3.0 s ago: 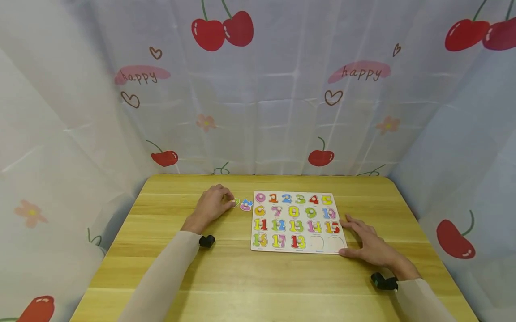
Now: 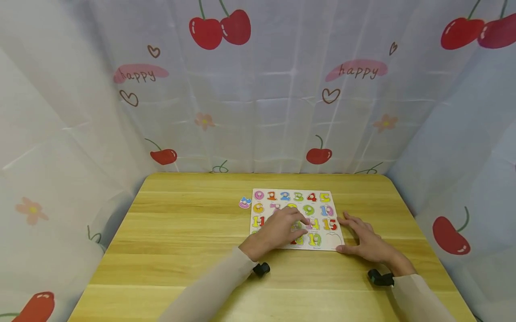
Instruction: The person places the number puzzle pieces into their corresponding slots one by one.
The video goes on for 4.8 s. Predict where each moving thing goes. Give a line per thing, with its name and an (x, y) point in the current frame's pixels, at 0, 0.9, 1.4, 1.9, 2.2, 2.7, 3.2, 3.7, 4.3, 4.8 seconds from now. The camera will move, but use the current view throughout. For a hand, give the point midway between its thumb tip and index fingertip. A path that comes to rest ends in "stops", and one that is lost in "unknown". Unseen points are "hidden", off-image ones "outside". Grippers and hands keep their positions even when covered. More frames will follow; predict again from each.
blue and pink number 20 puzzle piece: (244, 202) (246, 203) (242, 205) (245, 202) (259, 201) (304, 220) (331, 240) stops
left hand: (309, 228) (249, 203) (247, 205) (248, 203) (263, 203) (308, 222) (334, 240) stops

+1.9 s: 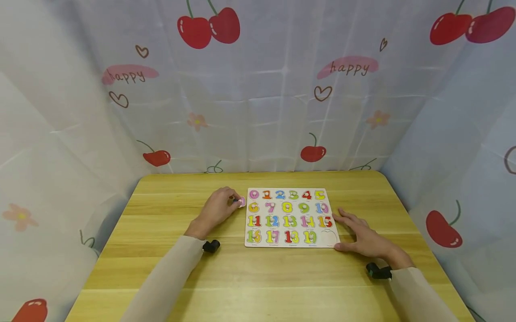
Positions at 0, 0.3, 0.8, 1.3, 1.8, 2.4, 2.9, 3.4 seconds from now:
blue and pink number 20 puzzle piece: (240, 201) (254, 200) (299, 218) (327, 237) stops
left hand: (243, 202) (258, 202) (303, 220) (329, 237) (334, 237) (333, 237) (332, 237) (309, 223)

